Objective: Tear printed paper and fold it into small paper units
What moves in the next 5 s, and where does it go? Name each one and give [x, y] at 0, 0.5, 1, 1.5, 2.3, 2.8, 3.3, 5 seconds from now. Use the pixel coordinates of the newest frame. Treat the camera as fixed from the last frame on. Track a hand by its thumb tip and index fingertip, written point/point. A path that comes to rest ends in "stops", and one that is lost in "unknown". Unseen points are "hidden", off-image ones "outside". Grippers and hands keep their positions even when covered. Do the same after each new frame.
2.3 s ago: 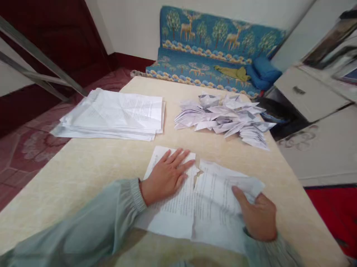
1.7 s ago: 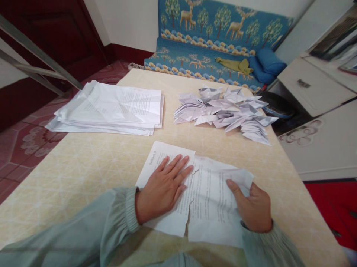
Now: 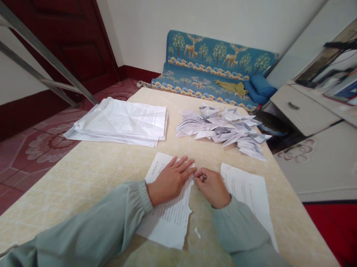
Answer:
printed paper half with heading: [168, 204] [169, 205] [169, 205] [169, 205] [166, 180] [165, 179] [165, 180] [174, 188]
creased printed paper half: [250, 197] [250, 197] [250, 197] [250, 197] [250, 197] [250, 197] [250, 197] outside
left hand: [186, 178]/[197, 169] [186, 178]/[197, 169] [189, 181]/[198, 170] [190, 182]/[198, 170] [185, 194]/[194, 180] [185, 194]/[193, 179] [180, 202]/[190, 191] [156, 247]/[169, 219]
right hand: [196, 177]/[194, 179] [196, 178]/[195, 181] [199, 182]/[197, 184] [190, 209]/[194, 216] [193, 189]/[192, 193] [194, 188]/[192, 193] [193, 189]/[192, 192] [298, 220]/[287, 204]

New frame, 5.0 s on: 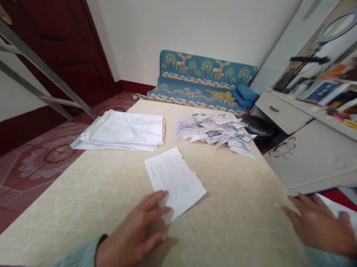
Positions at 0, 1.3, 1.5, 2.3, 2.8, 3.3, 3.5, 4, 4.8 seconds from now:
printed paper half with heading: [175, 183] [192, 187] [187, 173] [188, 161] [188, 163] [187, 158] [184, 155] [184, 153] [186, 158]
left hand: [162, 235]/[171, 209] [170, 204]/[181, 203] [170, 177]/[175, 171] [179, 165]/[178, 165] [179, 159]/[174, 161] [177, 153]/[178, 154] [172, 148]/[175, 153] [172, 148]/[175, 149] [171, 148]/[171, 149]
right hand: [281, 202]/[273, 191] [213, 201]/[203, 194] [208, 186]/[194, 180] [201, 168]/[203, 178] [201, 167]/[203, 170] [198, 158]/[205, 162] [199, 155]/[202, 158] [201, 153]/[199, 159] [202, 155]/[205, 162]

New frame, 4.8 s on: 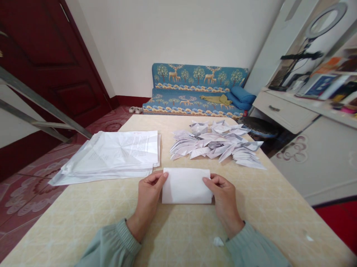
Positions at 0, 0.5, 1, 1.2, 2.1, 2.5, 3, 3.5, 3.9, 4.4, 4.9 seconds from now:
printed paper half with heading: [187, 185] [187, 187] [187, 188] [187, 188] [193, 192] [202, 203] [197, 223] [183, 209] [185, 208] [180, 202] [174, 187]
left hand: [168, 174]/[168, 174] [167, 175]/[166, 176] [167, 175]/[165, 179] [167, 175]/[165, 180] [173, 181]/[171, 173] [182, 200]/[183, 203] [191, 206]/[184, 215] [178, 188]/[173, 200] [178, 189]/[175, 198] [172, 182]/[171, 187] [161, 175]/[163, 175]
right hand: [205, 179]/[210, 188] [204, 179]/[210, 188] [205, 180]/[210, 188] [205, 179]/[210, 189] [208, 177]/[210, 176] [212, 178]/[214, 179] [204, 188]/[205, 190] [206, 180]/[207, 169] [190, 192]/[191, 187] [204, 182]/[199, 186] [185, 197]/[187, 211]

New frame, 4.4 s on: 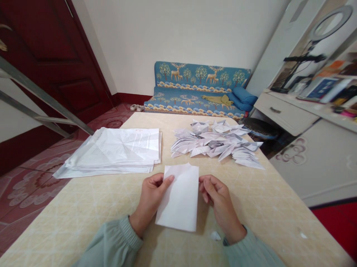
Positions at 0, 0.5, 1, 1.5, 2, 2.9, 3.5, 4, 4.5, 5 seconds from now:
printed paper half with heading: [180, 197] [175, 183] [171, 208] [176, 237] [193, 174] [188, 189] [167, 228] [164, 235] [165, 223] [174, 198]
left hand: [173, 178]/[171, 183] [163, 171]/[164, 171] [169, 178]/[171, 181] [187, 214]/[186, 221] [200, 200]/[205, 185] [199, 200]/[202, 199] [185, 204]/[180, 206] [186, 211]/[180, 212] [186, 199]/[180, 204] [170, 170]/[169, 175]
right hand: [204, 179]/[199, 183] [185, 192]/[187, 206] [202, 182]/[195, 182] [188, 211]/[184, 196] [204, 181]/[204, 175] [192, 192]/[192, 190] [186, 201]/[189, 204] [187, 213]/[190, 214] [189, 203]/[193, 209] [190, 203]/[189, 180]

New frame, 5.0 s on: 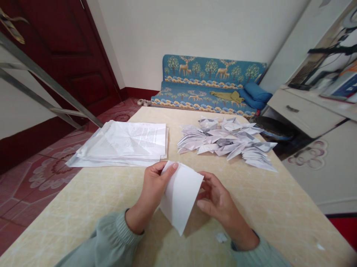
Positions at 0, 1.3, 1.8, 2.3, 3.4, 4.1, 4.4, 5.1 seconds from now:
printed paper half with heading: [181, 195] [202, 181] [188, 173] [183, 167] [192, 196] [193, 184] [192, 181] [192, 178]
left hand: [177, 166]/[176, 171] [184, 176]/[179, 158] [183, 178]/[181, 166] [180, 172]/[176, 160] [185, 187]/[193, 184] [185, 188]/[180, 190] [182, 180]/[178, 184] [183, 177]/[182, 177]
right hand: [197, 201]/[197, 177] [212, 178]/[206, 174] [211, 179]/[211, 176] outside [202, 194]/[190, 187] [202, 190]/[200, 195] [199, 182]/[204, 186] [200, 181]/[207, 187]

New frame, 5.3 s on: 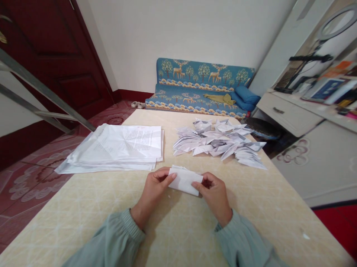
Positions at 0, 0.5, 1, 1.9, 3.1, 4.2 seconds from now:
printed paper half with heading: [185, 180] [186, 181] [187, 181] [186, 184] [189, 189] [182, 190]
left hand: [176, 175]/[179, 174] [175, 174]/[177, 175] [175, 175]/[175, 176] [174, 175]/[172, 179] [174, 184]/[181, 183] [176, 183]/[180, 185]
right hand: [193, 182]/[199, 185] [200, 179]/[201, 186] [201, 179]/[204, 186] [200, 179]/[204, 187] [199, 180]/[196, 177] [192, 183]/[187, 186]

